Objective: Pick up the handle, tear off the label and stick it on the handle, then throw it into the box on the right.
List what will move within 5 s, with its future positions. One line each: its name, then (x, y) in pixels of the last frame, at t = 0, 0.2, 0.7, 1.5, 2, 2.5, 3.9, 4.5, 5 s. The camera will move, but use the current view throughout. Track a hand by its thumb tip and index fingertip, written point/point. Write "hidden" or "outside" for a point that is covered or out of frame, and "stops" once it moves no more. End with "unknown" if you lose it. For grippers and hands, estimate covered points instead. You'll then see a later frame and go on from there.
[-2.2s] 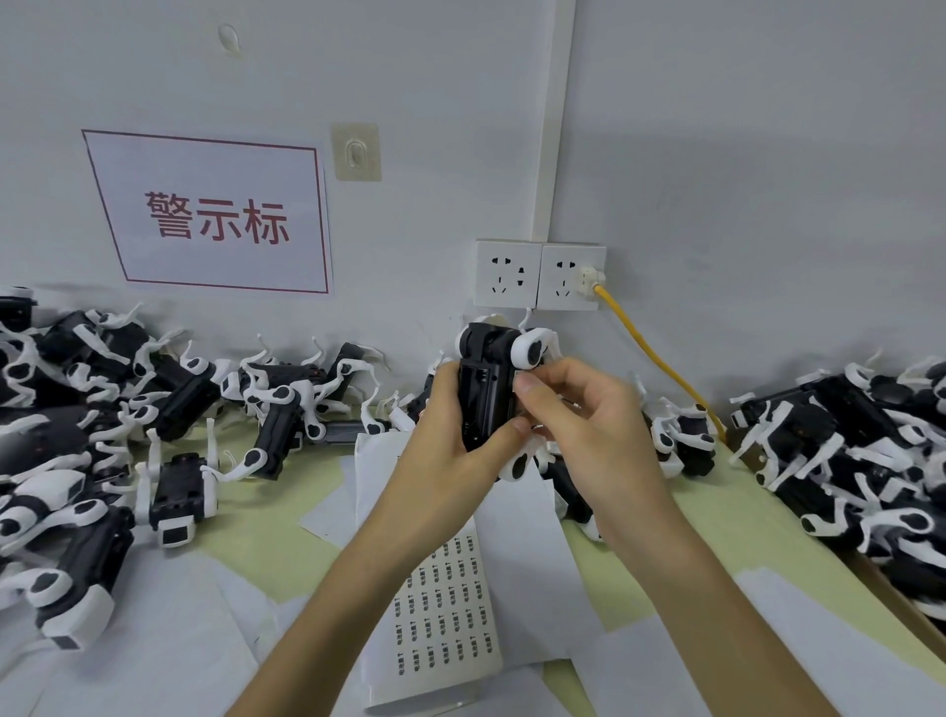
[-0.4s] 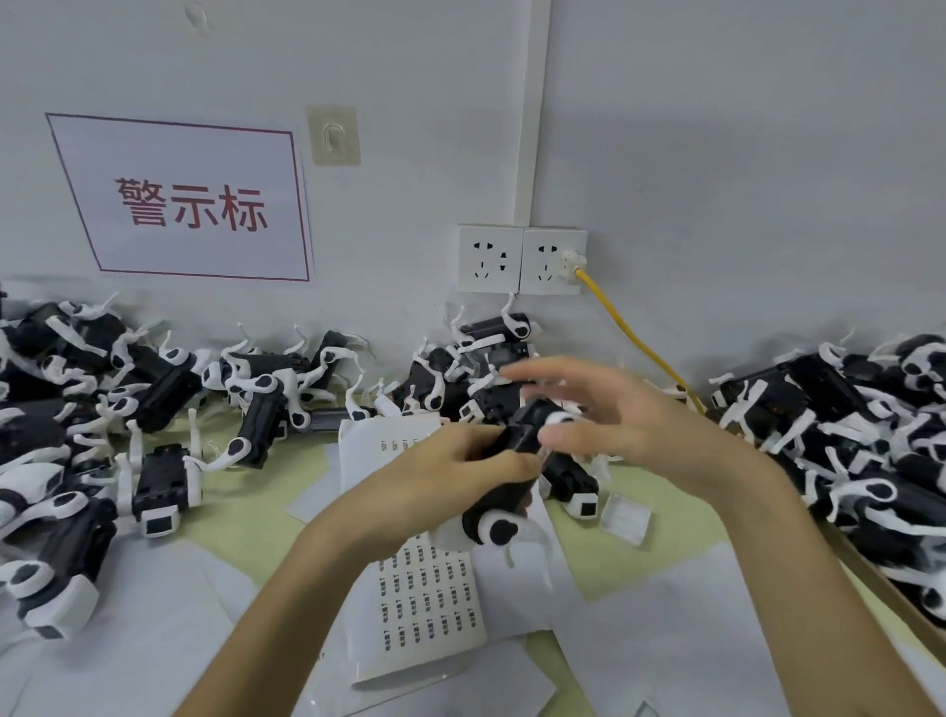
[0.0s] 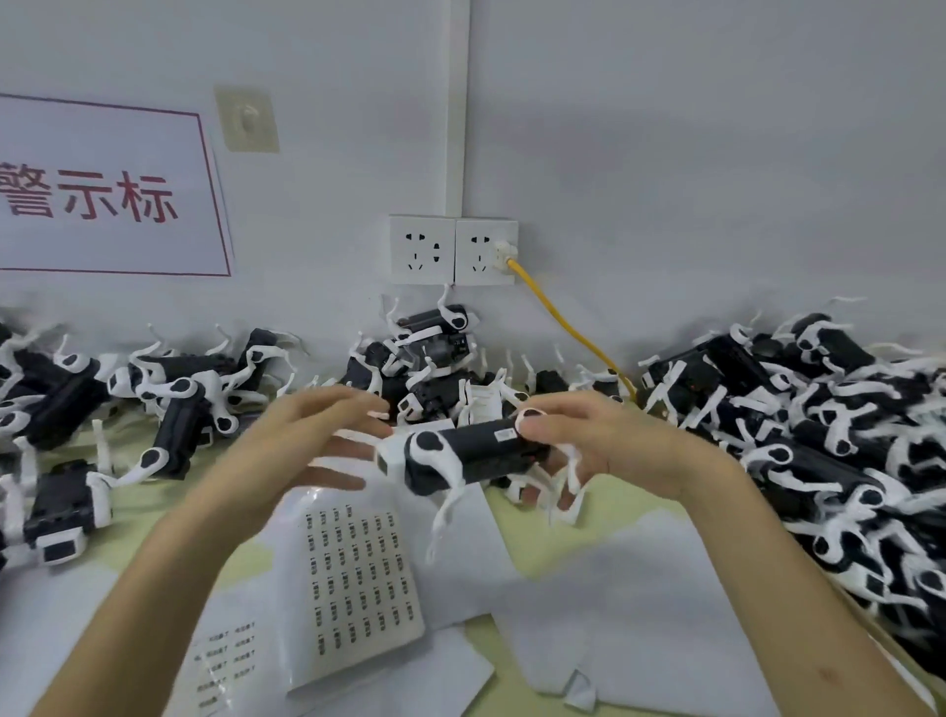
black and white robot dog toy: (473, 452) (633, 333) hidden hidden hidden hidden hidden hidden hidden
black and white robot dog toy: (62, 503) (62, 503) (128, 451) (278, 331) (394, 322) (327, 348) (211, 381) (236, 443) (265, 428)
white sheet of printed labels: (347, 554) (347, 554) (347, 554) (347, 554) (347, 554) (347, 554) (356, 542) (383, 468) (384, 474)
left hand: (379, 402)/(391, 413) (219, 404)/(217, 396) (188, 471)/(167, 466) (245, 301)/(267, 338) (393, 370)/(415, 411) (337, 328)/(383, 316) (271, 349)/(269, 358) (291, 435)/(329, 415) (324, 434)/(358, 389)
right hand: (514, 425)/(499, 439) (689, 332)/(635, 349) (722, 388)/(698, 378) (407, 339)/(371, 377) (420, 317)/(395, 307) (380, 360)/(336, 300) (389, 493)/(384, 433) (442, 422)/(406, 367) (407, 399)/(401, 346)

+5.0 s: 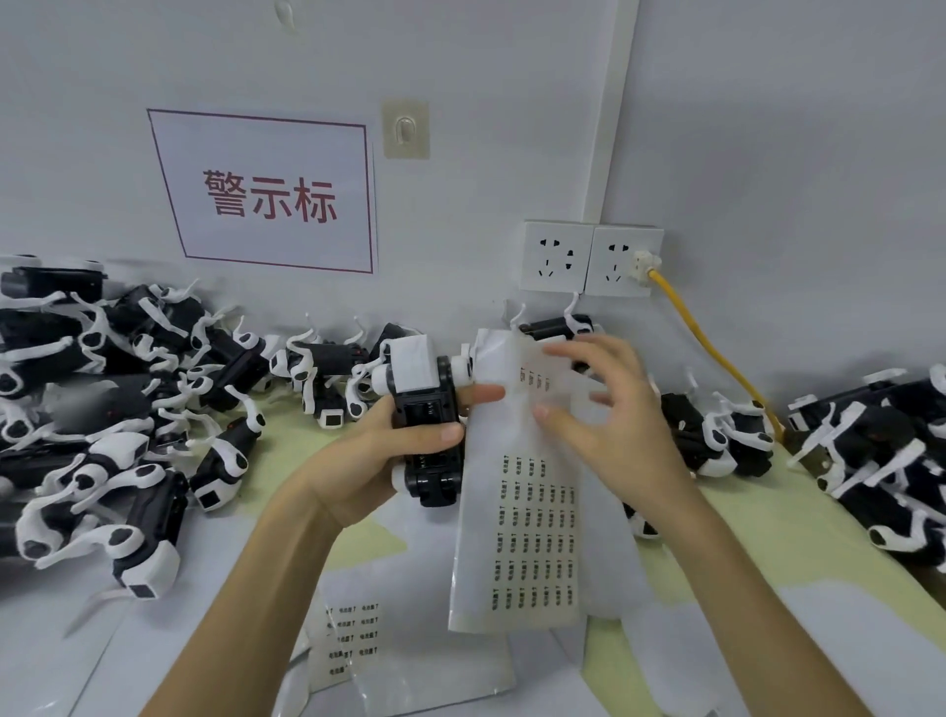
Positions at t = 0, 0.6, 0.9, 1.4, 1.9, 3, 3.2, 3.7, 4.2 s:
black and white robot dog toy: (427, 426) (447, 432) (449, 434) (425, 432) (428, 436) (452, 394) (455, 390) (453, 386) (465, 397)
white sheet of printed labels: (520, 485) (519, 480) (521, 487) (513, 485) (513, 495) (473, 550) stops
small white label: hidden hidden hidden (563, 368) (558, 372) (533, 380) (529, 387) (532, 366) (535, 381)
left hand: (464, 436)/(493, 393) (490, 447)/(520, 385) (485, 460)/(520, 399) (466, 456)/(498, 392) (473, 464)/(501, 409) (497, 387)/(511, 378) (498, 381)/(509, 369) (503, 386)/(512, 373) (520, 407)/(526, 384)
right hand: (538, 408)/(539, 353) (524, 388)/(536, 363) (531, 387)/(537, 374) (569, 370)/(560, 368) (562, 370)/(558, 375) (551, 377)/(544, 374) (548, 377)/(542, 371) (540, 371)/(538, 369) (538, 385)/(543, 391)

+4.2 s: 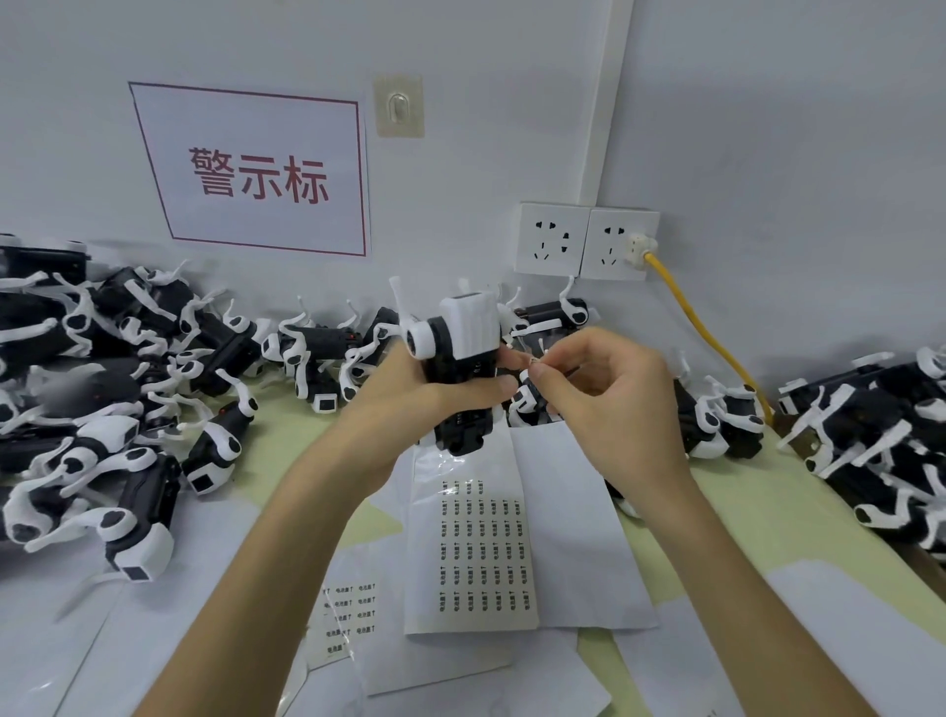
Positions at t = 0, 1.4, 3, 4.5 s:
black and white robot dog toy: (463, 375) (531, 408) (515, 349) (525, 365)
small white label: (532, 361) (577, 289) (535, 345) hidden
left hand: (518, 386)/(524, 362) (554, 443)/(548, 350) (533, 377)/(489, 266) (536, 343)/(561, 317)
right hand: (535, 365)/(540, 371) (550, 380)/(582, 298) (539, 343)/(533, 347) (549, 356)/(546, 384)

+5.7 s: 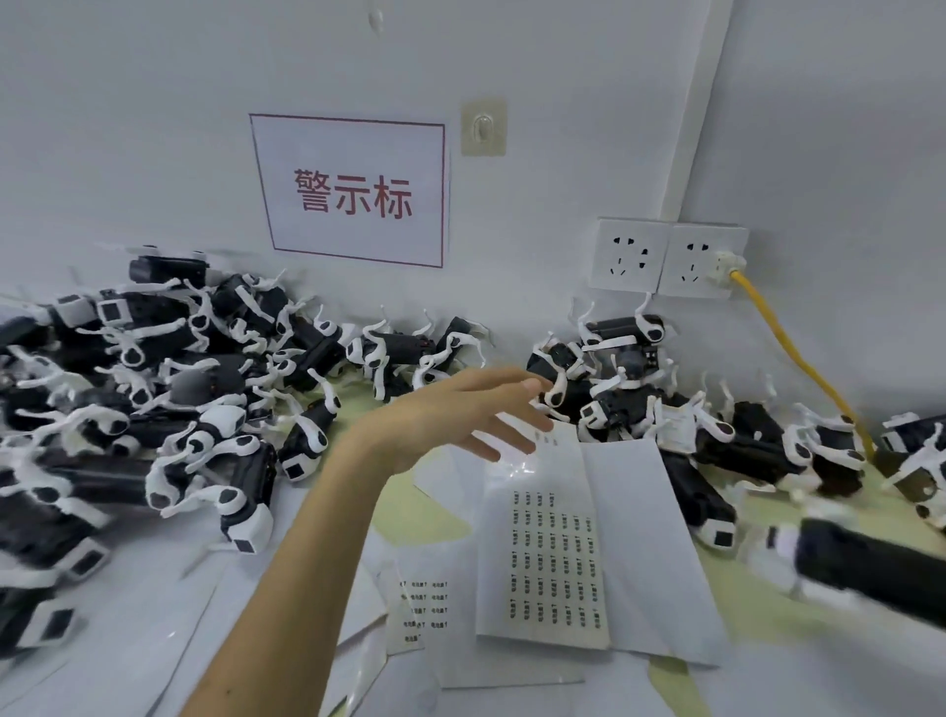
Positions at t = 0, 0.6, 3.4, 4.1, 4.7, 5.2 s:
black and white robot dog toy: hidden hidden hidden (623, 245) (474, 301) (471, 355)
white sheet of printed labels: (541, 532) (541, 532) (541, 532) (541, 532) (541, 532) (561, 466)

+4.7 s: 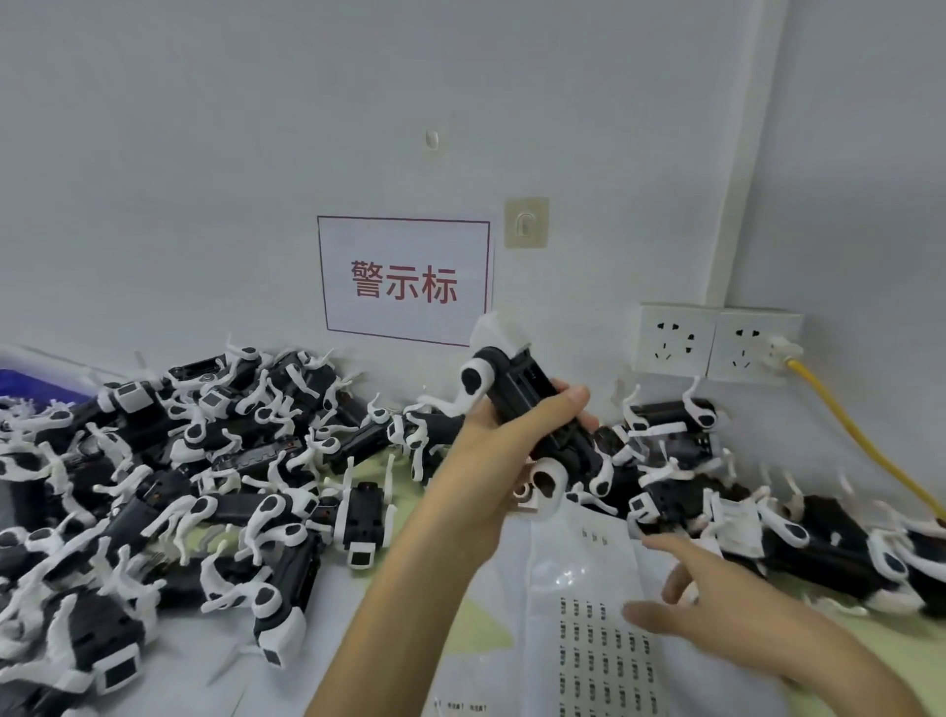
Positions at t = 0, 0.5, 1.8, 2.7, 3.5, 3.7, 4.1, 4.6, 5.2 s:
black and white robot dog toy: (532, 407) (526, 455) (562, 511) (559, 523) (555, 516) (546, 514) (545, 512) (540, 510) (531, 474)
white sheet of printed labels: (591, 628) (634, 594) (706, 608) (682, 640) (682, 629) (665, 621) (667, 620) (657, 609) (640, 698)
left hand: (589, 395)/(580, 402) (575, 465)/(578, 439) (608, 560)/(649, 483) (600, 575)/(649, 497) (598, 565)/(646, 491) (582, 558)/(630, 494) (589, 553)/(633, 486) (580, 548)/(622, 481) (585, 508)/(603, 450)
right hand: (611, 611)/(623, 543) (655, 531)/(644, 469) (663, 487)/(683, 434) (671, 504)/(658, 497) (692, 485)/(690, 489) (722, 467)/(719, 472) (672, 501)/(678, 482) (690, 492)/(692, 488) (696, 481)/(724, 457)

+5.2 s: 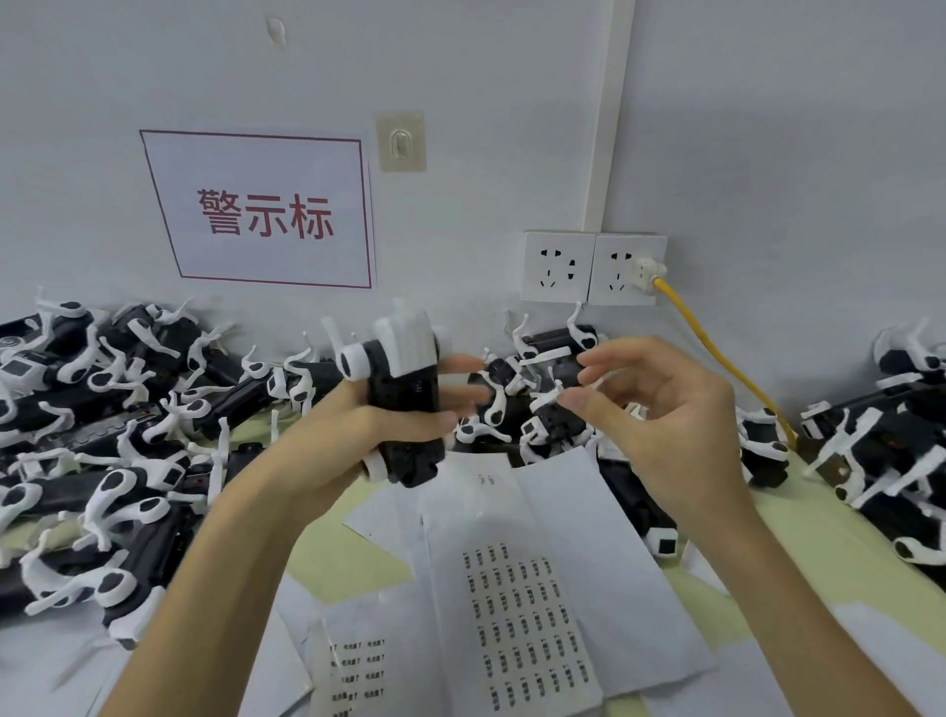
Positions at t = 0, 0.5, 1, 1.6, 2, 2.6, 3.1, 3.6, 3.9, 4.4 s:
black and white robot dog toy: (402, 402) (418, 400) (413, 388) (417, 370) (441, 375) (584, 378) (522, 383) stops
small white label: (550, 396) (541, 422) (536, 388) (523, 392) (569, 307) (710, 243) (673, 270) (547, 372) stops
left hand: (458, 429)/(476, 370) (469, 428)/(505, 371) (445, 408)/(461, 372) (472, 363)/(472, 338) (452, 331)/(477, 326) (493, 391)/(487, 369) (555, 410)/(551, 379) (565, 433)/(551, 375) (572, 435)/(556, 360) (569, 436)/(552, 342)
right hand: (558, 387)/(582, 361) (551, 408)/(575, 369) (537, 394)/(548, 388) (521, 406)/(530, 396) (458, 451)/(558, 311) (606, 351)/(698, 247) (655, 322)/(667, 282) (552, 371)/(546, 374) stops

